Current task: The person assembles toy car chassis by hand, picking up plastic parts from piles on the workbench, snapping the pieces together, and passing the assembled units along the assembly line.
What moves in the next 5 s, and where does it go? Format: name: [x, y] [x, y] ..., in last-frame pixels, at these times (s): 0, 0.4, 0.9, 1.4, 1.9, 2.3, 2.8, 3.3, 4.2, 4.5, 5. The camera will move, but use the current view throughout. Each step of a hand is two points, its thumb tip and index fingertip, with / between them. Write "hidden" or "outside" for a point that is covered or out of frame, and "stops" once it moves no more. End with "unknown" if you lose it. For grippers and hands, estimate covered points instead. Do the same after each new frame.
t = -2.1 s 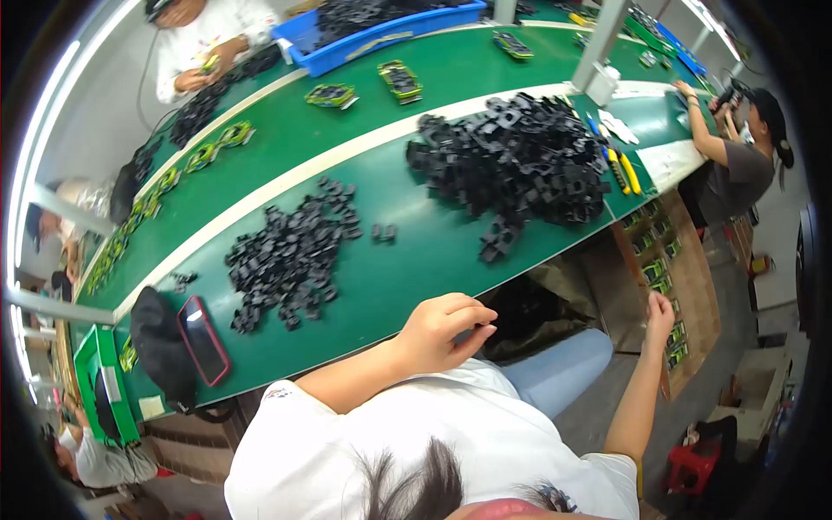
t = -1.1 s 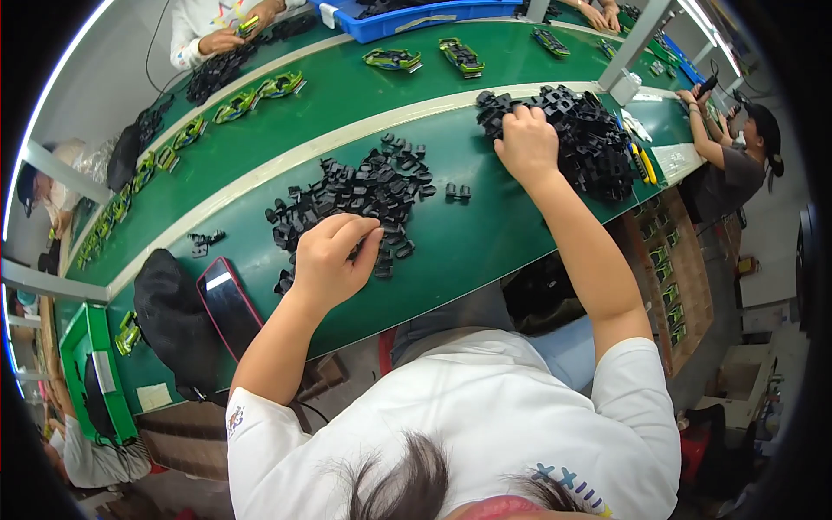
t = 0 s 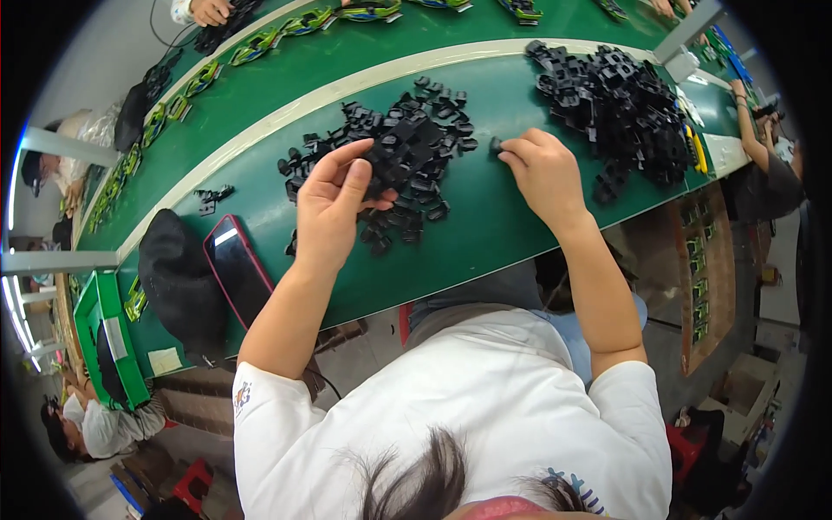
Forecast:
black plastic car chassis: [400, 153] [405, 173] [409, 174] [414, 179] [415, 186] [416, 175] [242, 12] hidden hidden hidden hidden
small black seat piece: [499, 147] [425, 164] [417, 168] [422, 176] [424, 183] [423, 174] hidden hidden hidden hidden hidden
black plastic car chassis: hidden hidden hidden hidden hidden hidden hidden hidden [471, 148] [370, 115] [431, 144]
small black seat piece: hidden hidden hidden hidden hidden hidden hidden hidden hidden [462, 140] [505, 136]
left hand: [360, 162]/[370, 145] [385, 182]/[386, 159] [385, 182]/[386, 160] [391, 190]/[391, 164] [399, 199]/[394, 174] [415, 210]/[392, 160] [263, 12]/[234, 18] [279, 11]/[253, 18] [455, 122]/[468, 129] [360, 115]/[363, 103] [409, 143]/[410, 130]
right hand: [503, 157]/[505, 147] [434, 166]/[435, 164] [425, 178]/[433, 170] [430, 173]/[435, 154] [431, 177]/[440, 163] [435, 156]/[443, 150] [501, 165]/[508, 154] [498, 162]/[505, 161] [528, 155]/[519, 144] [460, 152]/[464, 124] [520, 137]/[516, 127]

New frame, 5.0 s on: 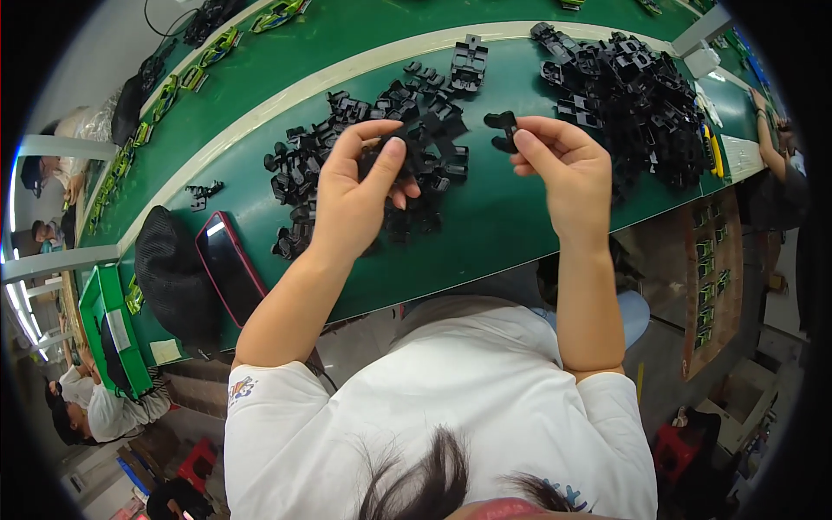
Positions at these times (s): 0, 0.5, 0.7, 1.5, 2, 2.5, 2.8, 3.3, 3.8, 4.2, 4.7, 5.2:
black plastic car chassis: [419, 140] [436, 176] [445, 178] [453, 193] [449, 193] [448, 196] [446, 199] [451, 192] [419, 130] [222, 2] hidden hidden
small black seat piece: [503, 131] [454, 171] [457, 174] [460, 190] [463, 186] [463, 192] [461, 194] [463, 188] [435, 125] hidden hidden hidden
left hand: [393, 141]/[396, 125] [422, 175]/[423, 155] [430, 180]/[434, 160] [434, 187]/[433, 168] [430, 189]/[429, 173] [448, 210]/[440, 177] [444, 211]/[438, 180] [448, 209]/[438, 174] [385, 167]/[380, 117] [236, 4]/[211, 15] outside/[248, 3] outside
right hand: [520, 133]/[516, 121] [473, 179]/[477, 154] [470, 178]/[474, 145] [460, 178]/[465, 169] [453, 204]/[461, 170] [473, 204]/[467, 179] [467, 206]/[466, 181] [476, 194]/[472, 169] [521, 151]/[514, 129] [514, 191]/[517, 174] [515, 194]/[518, 184] [511, 188]/[518, 180]

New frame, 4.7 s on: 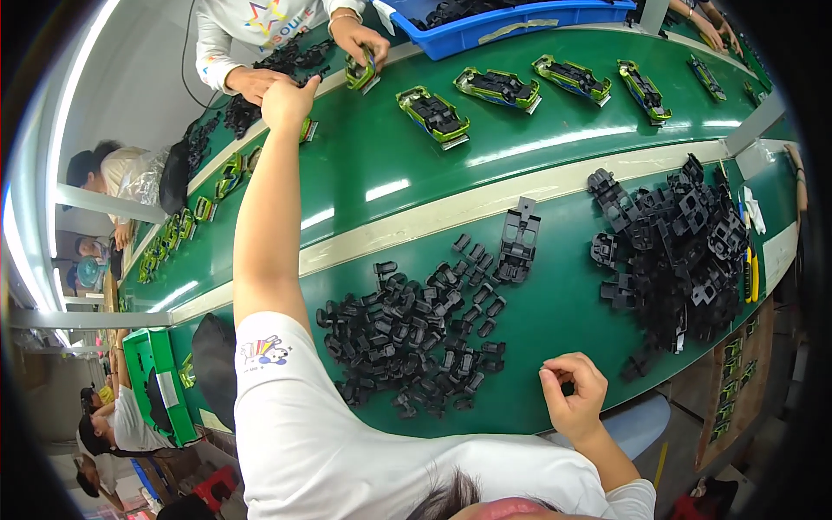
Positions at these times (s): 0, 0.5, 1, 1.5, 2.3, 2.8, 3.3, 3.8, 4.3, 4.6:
black plastic car chassis: [517, 242] [517, 242] [520, 245] [527, 321] [440, 369] [489, 398] [500, 396] [502, 391] [500, 401] [505, 401]
small black seat piece: hidden hidden hidden hidden [534, 366] [504, 406] [517, 399] [523, 393] [519, 402] [520, 400]
left hand: [317, 82]/[292, 93] [325, 66]/[294, 69] [463, 309]/[445, 274] [465, 372]/[458, 342] [435, 363]/[424, 336] [462, 383]/[477, 357] [469, 396]/[483, 365] [469, 397]/[482, 363] [473, 398]/[484, 366] [477, 410]/[487, 373]
right hand: [545, 370]/[550, 364] [542, 370]/[549, 366] [540, 251]/[532, 229] [546, 317]/[535, 293] [533, 380]/[546, 359] [506, 417]/[506, 394] [502, 428]/[513, 399] [524, 413]/[550, 369] [514, 426]/[528, 409] [521, 410]/[537, 376]

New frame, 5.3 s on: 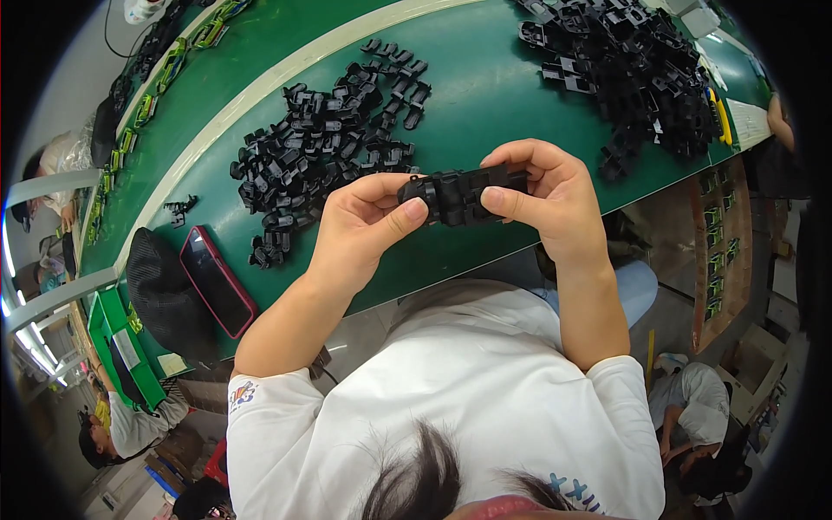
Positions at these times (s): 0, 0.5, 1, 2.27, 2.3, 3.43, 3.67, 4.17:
black plastic car chassis: [462, 196] [457, 197] [404, 129] hidden hidden hidden hidden hidden
small black seat piece: [477, 195] [477, 196] [422, 122] hidden hidden hidden hidden hidden
black plastic car chassis: hidden hidden hidden [579, 72] [579, 72] [443, 190] [436, 175] [435, 178]
left hand: [415, 204]/[422, 178] [411, 199]/[419, 179] [336, 140]/[350, 119] outside outside [406, 184]/[416, 169] [395, 171]/[398, 153] [388, 173]/[403, 163]
right hand: [487, 193]/[487, 163] [489, 189]/[480, 159] [524, 144]/[516, 127] [569, 112]/[571, 94] [586, 102]/[586, 84] [499, 196]/[486, 190] [487, 171]/[475, 146] [480, 173]/[464, 152]

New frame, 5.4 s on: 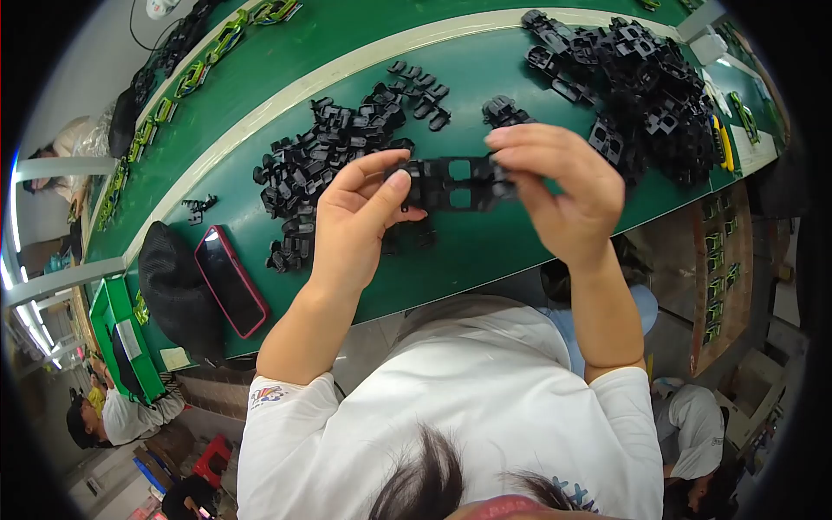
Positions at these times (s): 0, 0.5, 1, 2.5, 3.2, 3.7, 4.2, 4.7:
black plastic car chassis: [450, 183] [455, 197] [455, 198] [466, 216] [470, 213] [468, 220] [466, 216] [478, 213]
small black seat piece: [501, 173] [479, 198] [478, 199] [485, 217] [491, 212] [488, 220] [488, 213] [498, 210]
left hand: [397, 174]/[400, 152] [414, 185]/[416, 163] [419, 189]/[419, 165] [425, 198]/[427, 175] [425, 203]/[424, 173] [438, 226]/[429, 185] [435, 211]/[426, 180] [432, 210]/[431, 182]
right hand: [508, 158]/[508, 152] [485, 217]/[487, 183] [480, 228]/[491, 191] [488, 247]/[502, 206] [497, 223]/[503, 170] [489, 223]/[492, 202] [488, 230]/[490, 194] [503, 222]/[498, 189]

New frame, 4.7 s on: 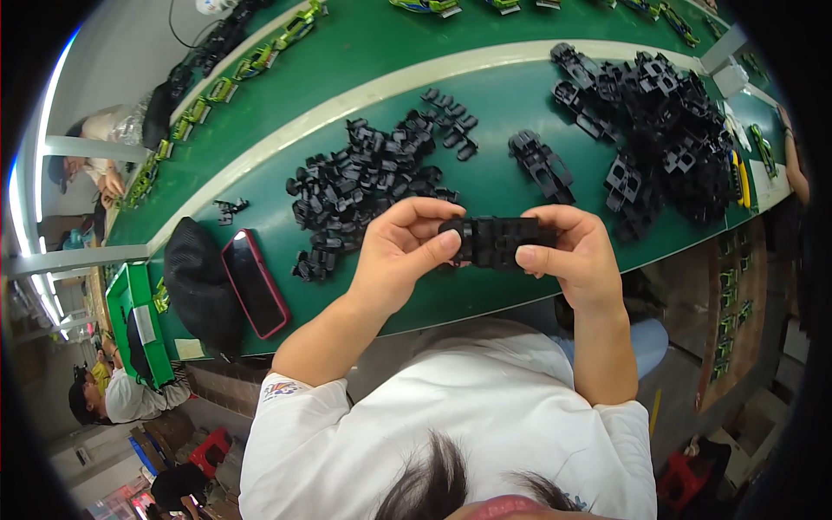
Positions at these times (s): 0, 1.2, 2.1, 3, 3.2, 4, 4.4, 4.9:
black plastic car chassis: [541, 166] [541, 166] [488, 204] [410, 151] [448, 198] [486, 239] [478, 225] [484, 238]
small black seat piece: hidden hidden hidden [464, 141] [521, 152] [498, 243] [495, 227] [502, 239]
left hand: [453, 237]/[454, 210] outside [466, 200]/[469, 173] [356, 161]/[365, 150] [406, 189]/[415, 176] [445, 225]/[457, 209] [445, 221]/[454, 204] [458, 244]/[459, 213]
right hand: [518, 253]/[516, 221] [513, 268]/[524, 260] [510, 234]/[522, 183] [468, 138]/[485, 131] [526, 160]/[522, 145] [497, 267]/[509, 240] [497, 264]/[508, 222] [505, 236]/[511, 216]

